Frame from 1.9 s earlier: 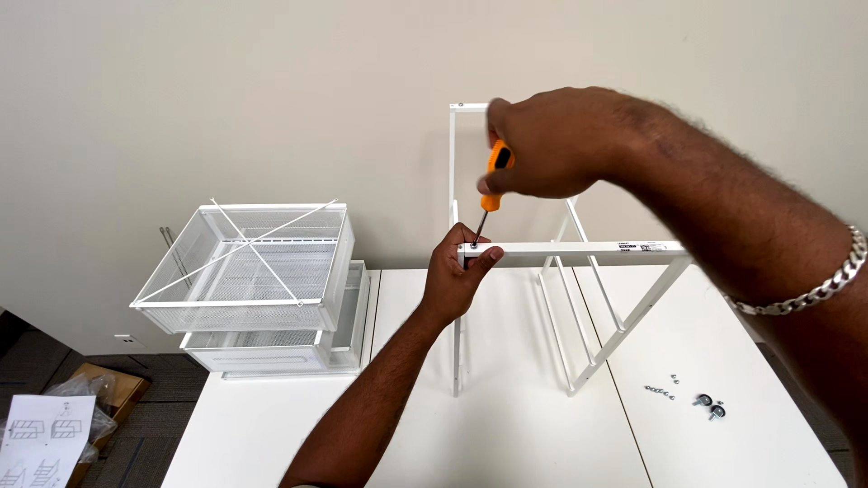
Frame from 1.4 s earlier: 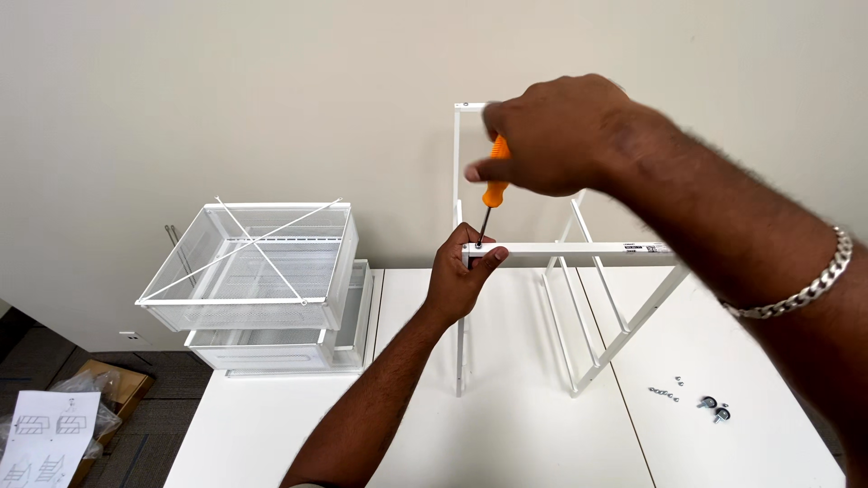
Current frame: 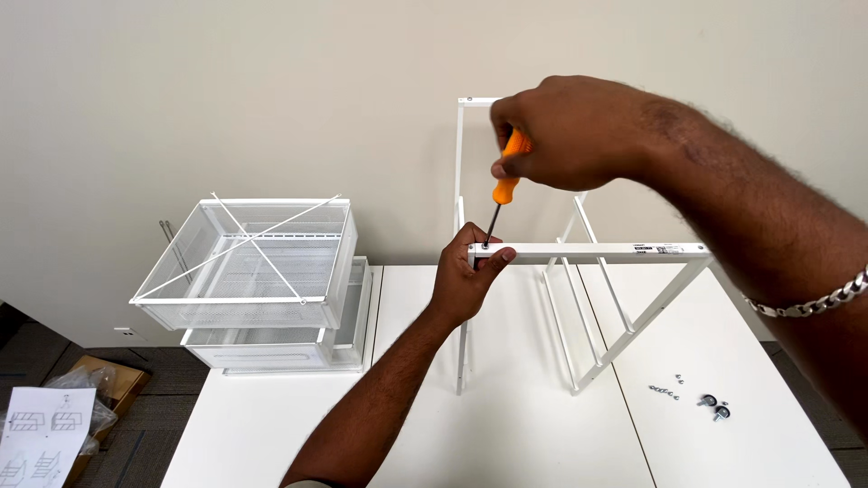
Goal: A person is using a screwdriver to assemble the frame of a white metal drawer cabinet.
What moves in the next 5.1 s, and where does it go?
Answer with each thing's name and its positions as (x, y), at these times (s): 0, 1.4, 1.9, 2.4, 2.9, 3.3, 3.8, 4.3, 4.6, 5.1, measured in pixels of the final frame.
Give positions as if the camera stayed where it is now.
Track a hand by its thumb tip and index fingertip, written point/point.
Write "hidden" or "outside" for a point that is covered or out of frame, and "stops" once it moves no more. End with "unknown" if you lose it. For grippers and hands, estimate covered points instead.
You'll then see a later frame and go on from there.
orange-handled screwdriver: (506, 187) (503, 188) (506, 186) (508, 189) (512, 190) (502, 181) (503, 186) (500, 207) (495, 218) (678, 314)
left hand: (512, 250)/(495, 254) (511, 250)/(494, 254) (511, 250)/(494, 254) (509, 249)/(493, 253) (509, 251)/(496, 252) (508, 249)/(495, 251) (511, 249)/(499, 250) (512, 252)/(494, 254) (507, 254)/(489, 257) (487, 250)/(490, 247)
right hand: (502, 168)/(525, 161) (489, 160)/(520, 154) (500, 170)/(524, 162) (522, 176)/(527, 162) (510, 175)/(527, 157) (492, 145)/(490, 145) (506, 91)/(516, 134) (505, 93)/(522, 139) (505, 95)/(525, 151) (728, 258)/(718, 304)

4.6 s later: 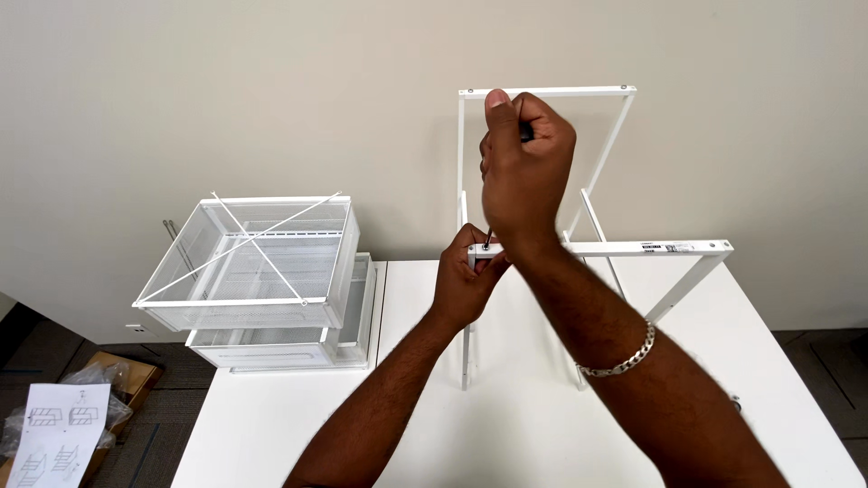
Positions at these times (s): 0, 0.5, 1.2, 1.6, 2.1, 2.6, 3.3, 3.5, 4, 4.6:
orange-handled screwdriver: (492, 221) (685, 317) (832, 410) (785, 478) (745, 463) (789, 398) outside (861, 422) (849, 350) outside
white metal cabinet frame: (583, 249) (573, 251) (513, 277) (513, 277) (513, 277) (513, 277) (513, 277) (513, 277) (513, 277) (516, 240)
small metal screw: hidden hidden hidden hidden hidden (722, 350) (741, 384) (724, 384) (743, 326) (777, 235)
left hand: (508, 253)/(490, 256) (486, 250)/(489, 247) (702, 407)/(702, 395) (680, 392)/(682, 385) (680, 378)/(682, 377) (716, 346)/(718, 351) (735, 381)/(735, 383) (717, 381)/(719, 383) (672, 351)/(688, 356) (738, 266)/(653, 219)
right hand: (500, 91)/(522, 150) (739, 258)/(728, 306) (852, 415)/outside (809, 463)/(819, 476) (767, 444)/(768, 455) (833, 400)/(824, 409) outside outside outside outside

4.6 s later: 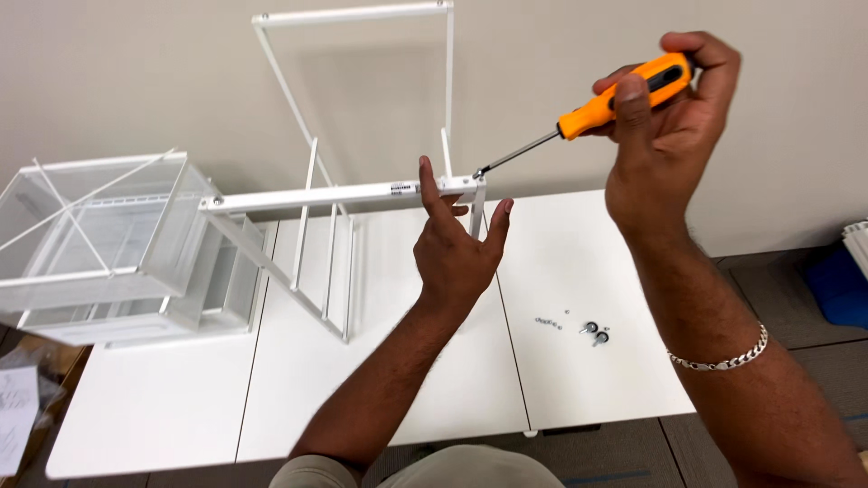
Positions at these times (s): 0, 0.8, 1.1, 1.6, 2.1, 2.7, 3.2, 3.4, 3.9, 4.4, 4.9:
orange-handled screwdriver: (590, 117) (539, 96) (527, 94) (489, 95) (439, 106) (450, 91) (468, 94) (457, 96) (467, 93) (458, 91) (449, 96)
small metal screw: (479, 174) (459, 179) (456, 179) stops
left hand: (508, 208)/(424, 163) (483, 184)/(451, 180) (481, 184)/(451, 179) (481, 184)/(451, 181) (481, 184)/(450, 181) (482, 185)/(451, 181) (480, 184)/(450, 180) (479, 183)/(448, 179) (478, 181)/(447, 178) stops
right hand: (633, 75)/(670, 52) (560, 44)/(578, 11) (538, 47)/(554, 12) (485, 53)/(499, 8) (424, 91)/(401, 40) (417, 73)/(427, 26) (429, 74)/(474, 35) (445, 77)/(481, 35) (424, 40)/(484, 37) (420, 50)/(475, 29) (445, 75)/(454, 33)

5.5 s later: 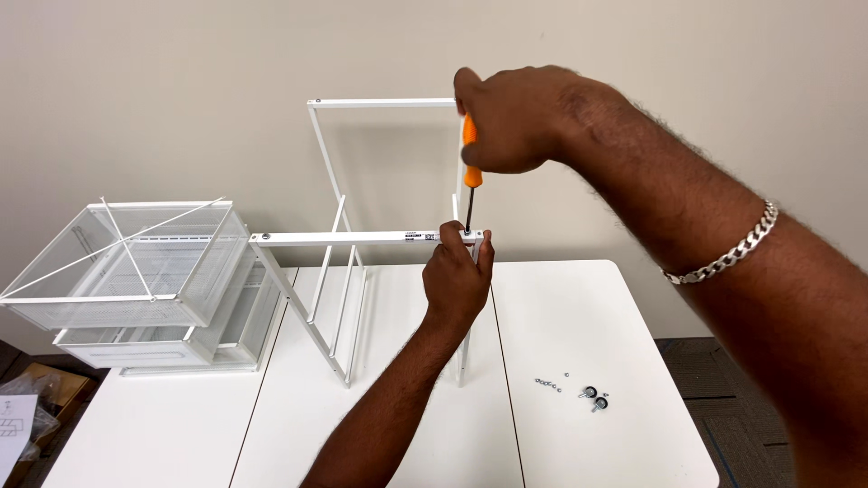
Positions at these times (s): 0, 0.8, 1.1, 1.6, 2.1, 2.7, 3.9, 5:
right hand: (461, 146)/(486, 127) (461, 148)/(477, 129) (452, 136)/(470, 120) (444, 142)/(484, 139) (455, 139)/(476, 131) (434, 154)/(462, 138) (458, 114)/(421, 125) (462, 126)/(447, 102)

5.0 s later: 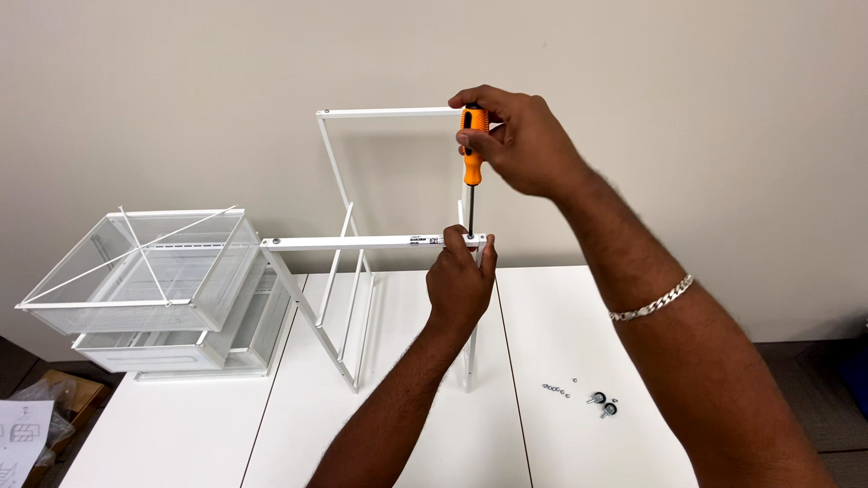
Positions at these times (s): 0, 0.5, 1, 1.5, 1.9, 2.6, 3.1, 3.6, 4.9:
orange-handled screwdriver: (472, 164) (460, 176) (465, 170) (469, 172) (467, 167) (458, 174) (466, 158) (461, 179) (472, 172)
right hand: (463, 136)/(448, 114) (442, 152)/(457, 133) (442, 151)/(461, 130) (451, 145)/(445, 118) (447, 143)/(440, 108) (453, 151)/(430, 120) (451, 150)/(475, 128) (464, 153)/(434, 121) (456, 147)/(462, 122)

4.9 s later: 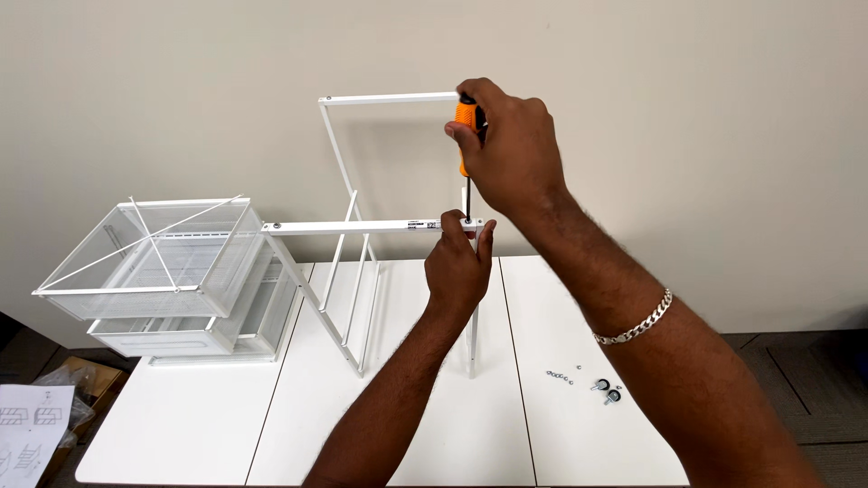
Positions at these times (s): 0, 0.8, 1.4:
right hand: (451, 127)/(457, 101) (436, 130)/(445, 112) (454, 109)/(489, 101)

